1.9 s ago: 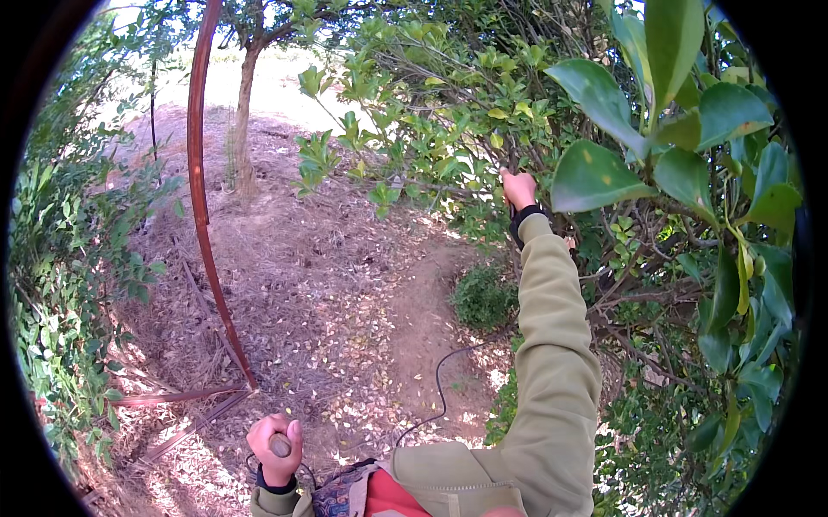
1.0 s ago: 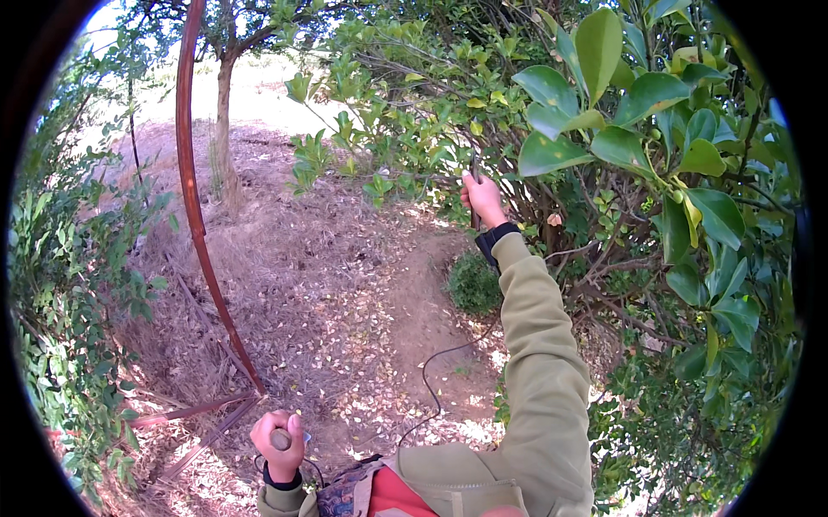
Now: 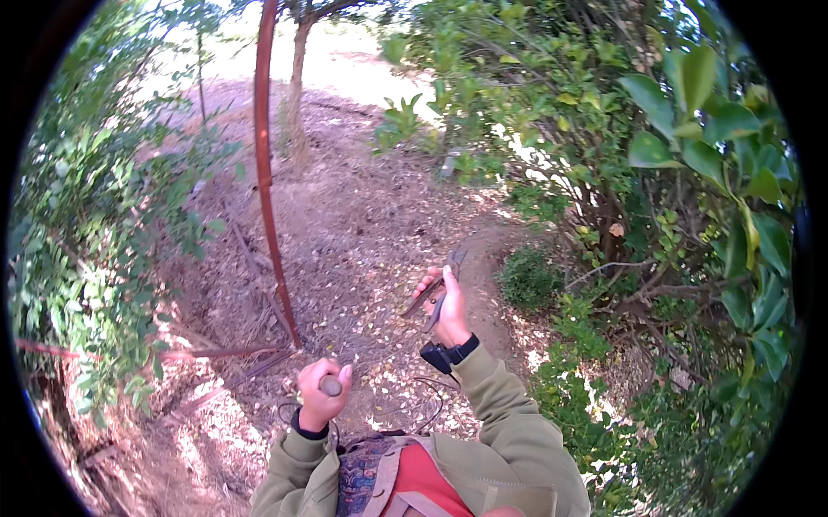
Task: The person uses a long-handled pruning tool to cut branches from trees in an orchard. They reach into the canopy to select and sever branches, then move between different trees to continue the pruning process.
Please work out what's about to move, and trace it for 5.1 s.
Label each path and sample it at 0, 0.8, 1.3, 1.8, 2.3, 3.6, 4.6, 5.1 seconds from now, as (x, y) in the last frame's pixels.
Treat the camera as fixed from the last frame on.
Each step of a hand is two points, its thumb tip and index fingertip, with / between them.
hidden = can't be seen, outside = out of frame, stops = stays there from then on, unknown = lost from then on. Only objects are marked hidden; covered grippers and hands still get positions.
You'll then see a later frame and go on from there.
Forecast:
metal pruning shears: (440, 282) (304, 358) (272, 350) (264, 329) (328, 244) (285, 246) (289, 249) (279, 246)
long wooden-handled hoe: (333, 384) (279, 408) (237, 399) (256, 365) (291, 304) (262, 297) (260, 292) (254, 293)
left hand: (346, 368)/(336, 378) (293, 388)/(281, 398) (251, 386)/(244, 389) (273, 366)/(262, 343) (104, 289)/(96, 290) (84, 288)/(83, 284) (72, 225)/(80, 226) (75, 204)/(93, 218)
right hand: (449, 268)/(430, 272) (295, 343)/(283, 347) (258, 359)/(257, 345) (240, 360)/(252, 329) (300, 276)/(312, 251) (263, 282)/(271, 255) (264, 283)/(276, 256) (256, 283)/(267, 258)

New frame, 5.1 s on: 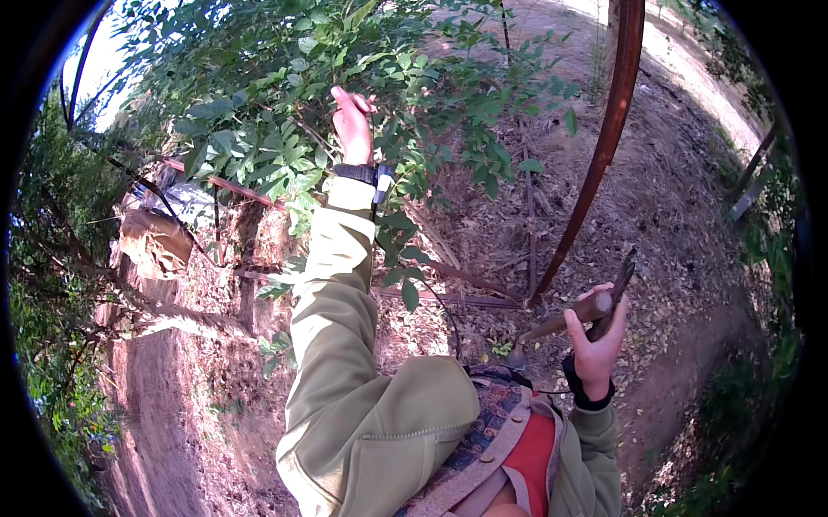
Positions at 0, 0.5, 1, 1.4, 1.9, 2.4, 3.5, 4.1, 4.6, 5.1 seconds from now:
metal pruning shears: (617, 291) (620, 290) (652, 313) (673, 353) (669, 368) (670, 367) (638, 346) (638, 370) (682, 348) (694, 304)
long wooden-handled hoe: (559, 322) (567, 321) (603, 338) (603, 366) (605, 376) (602, 381) (580, 366) (586, 361) (617, 258) (665, 233)
long thin dry twig: (354, 103) (400, 166) (620, 287) (566, 271) (557, 325) (609, 345) (544, 268) hidden hidden hidden
left hand: (335, 90)/(363, 110) (315, 304)/(399, 259) (503, 402)/(532, 389) (530, 246)/(548, 284) (602, 314)/(600, 325) (613, 354)/(625, 362) (545, 290)/(551, 284) (584, 364)/(587, 355) (640, 267)/(630, 280) (681, 227)/(673, 236)
right hand: (569, 314)/(596, 291) (574, 312)/(601, 287) (607, 333)/(634, 309) (624, 365)/(653, 347) (621, 378)/(651, 363) (623, 381)/(658, 359) (592, 362)/(620, 339) (599, 386)/(621, 363) (677, 347)/(674, 335) (698, 297)/(691, 289)

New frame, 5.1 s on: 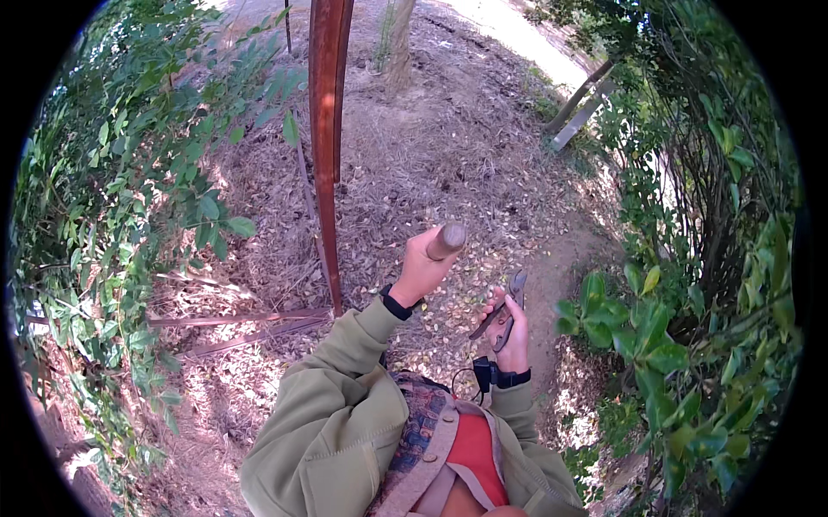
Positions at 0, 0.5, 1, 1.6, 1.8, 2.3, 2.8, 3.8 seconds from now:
metal pruning shears: (507, 305) (499, 230) (486, 152) (501, 111) (491, 90) (467, 55) (469, 29) (473, 14)
long wooden-handled hoe: (435, 251) (425, 185) (418, 125) (434, 51) (419, 35) (403, 15) outside (420, 13)
left hand: (460, 236)/(448, 251) (444, 157)/(440, 167) (436, 90)/(435, 98) (446, 29)/(448, 34) (431, 13)/(431, 18) outside outside outside
right hand: (510, 296)/(498, 288) (504, 219)/(491, 215) (486, 146)/(478, 150) (499, 105)/(495, 109) (490, 84)/(485, 87) (467, 52)/(462, 53) (470, 27)/(466, 27) (474, 13)/(471, 12)

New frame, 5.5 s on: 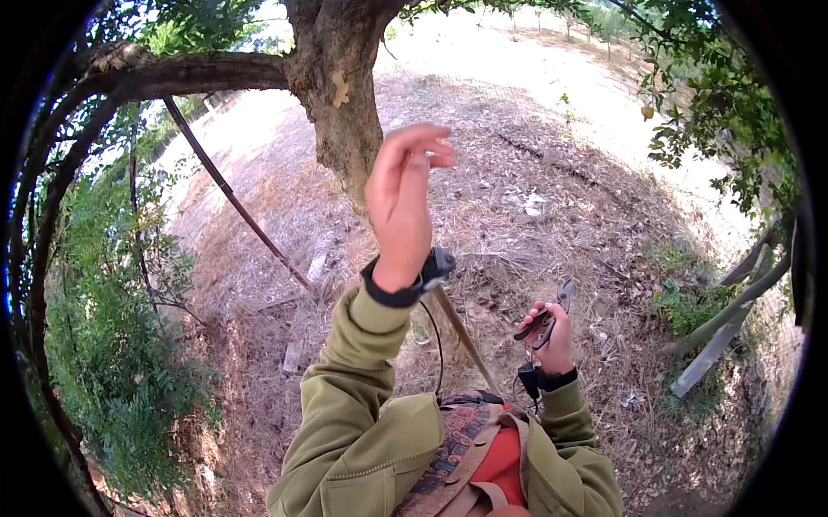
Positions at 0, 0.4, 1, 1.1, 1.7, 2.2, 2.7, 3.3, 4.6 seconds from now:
metal pruning shears: (546, 317) (582, 327) (572, 323) (564, 324) (563, 320) (559, 316) (559, 316) (551, 316) (545, 327)
left hand: (424, 178)/(436, 152) (418, 67)/(397, 55) (439, 154)/(423, 145) (425, 154)/(409, 149) (437, 175)/(420, 170) (430, 172)/(406, 164) (420, 154)/(400, 131) (361, 135)/(346, 108) (362, 274)/(371, 268)
right hand: (547, 304)/(539, 305) (586, 313)/(578, 312) (573, 312)/(565, 311) (570, 311)/(561, 311) (565, 309)/(559, 307) (563, 304)/(556, 303) (562, 302)/(555, 302) (554, 302)/(548, 302) (548, 315)/(540, 315)

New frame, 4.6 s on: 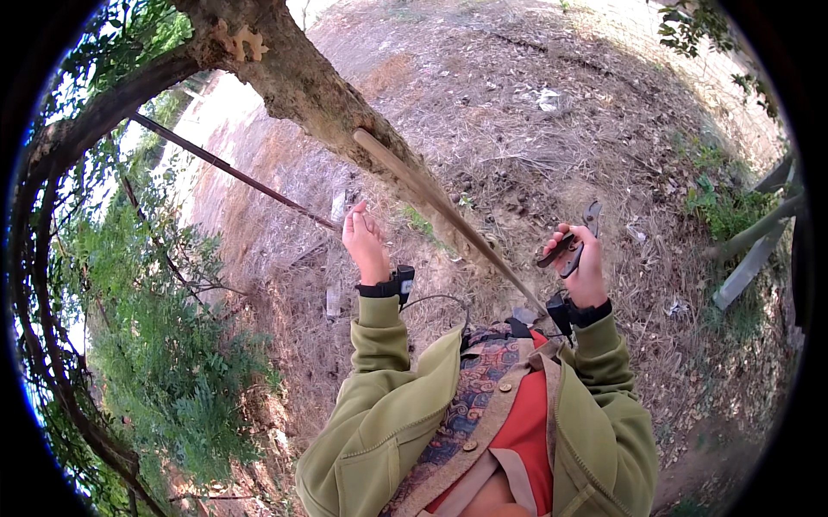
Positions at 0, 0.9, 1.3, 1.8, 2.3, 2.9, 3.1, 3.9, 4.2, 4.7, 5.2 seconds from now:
metal pruning shears: (573, 242) (502, 252) (463, 277) (431, 311) (433, 316) (398, 335) (394, 338) (390, 335) (393, 330) (384, 338) (375, 346)
left hand: (359, 210)/(367, 202) (253, 389)/(269, 360) (224, 503)/(208, 497) outside outside outside outside outside outside outside outside
right hand: (575, 227)/(565, 228) (497, 234)/(491, 240) (452, 261)/(446, 268) (414, 299)/(413, 304) (418, 304)/(416, 309) (383, 324)/(382, 328) (378, 328)/(378, 333) (375, 324)/(374, 329) (377, 320)/(376, 325) (368, 327)/(369, 333) (358, 337)/(359, 342)

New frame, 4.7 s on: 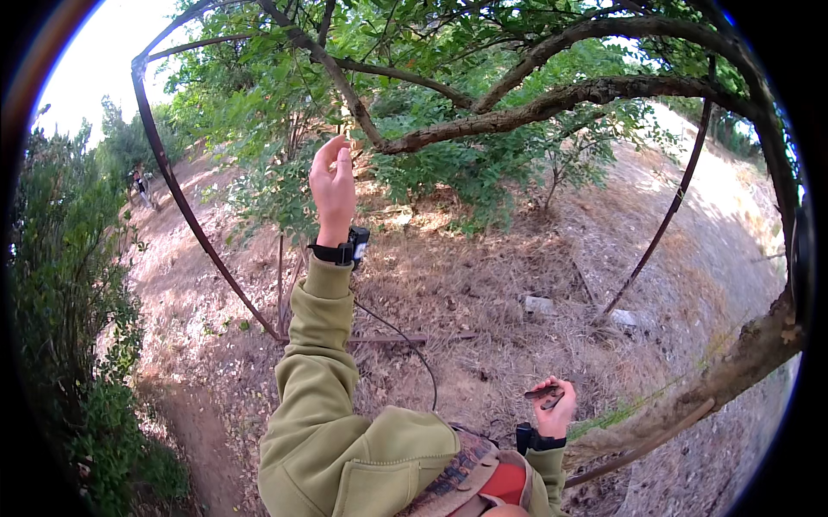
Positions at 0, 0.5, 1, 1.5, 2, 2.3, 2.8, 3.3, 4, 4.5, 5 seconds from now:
metal pruning shears: (549, 393) (542, 383) (533, 363) (524, 367) (536, 375) (541, 377) (535, 380) (533, 382) (522, 375) (529, 376) (529, 372)
left hand: (346, 147)/(344, 135) (341, 85)/(367, 71) (357, 94)/(365, 93) (329, 95)/(346, 85) (338, 78)/(347, 71) (341, 80)/(351, 76) (325, 76)/(310, 60) (326, 74)/(322, 73) (334, 86)/(331, 87) (352, 149)/(356, 149) (374, 102)/(363, 81)
right hand: (561, 380)/(556, 380) (554, 369)/(549, 368) (545, 351)/(539, 349) (534, 352)/(527, 352) (547, 361)/(542, 361) (550, 363)/(544, 364) (543, 364)/(537, 366) (542, 367)/(536, 368) (532, 361)/(526, 362) (537, 361)/(531, 361) (537, 357)/(532, 358)

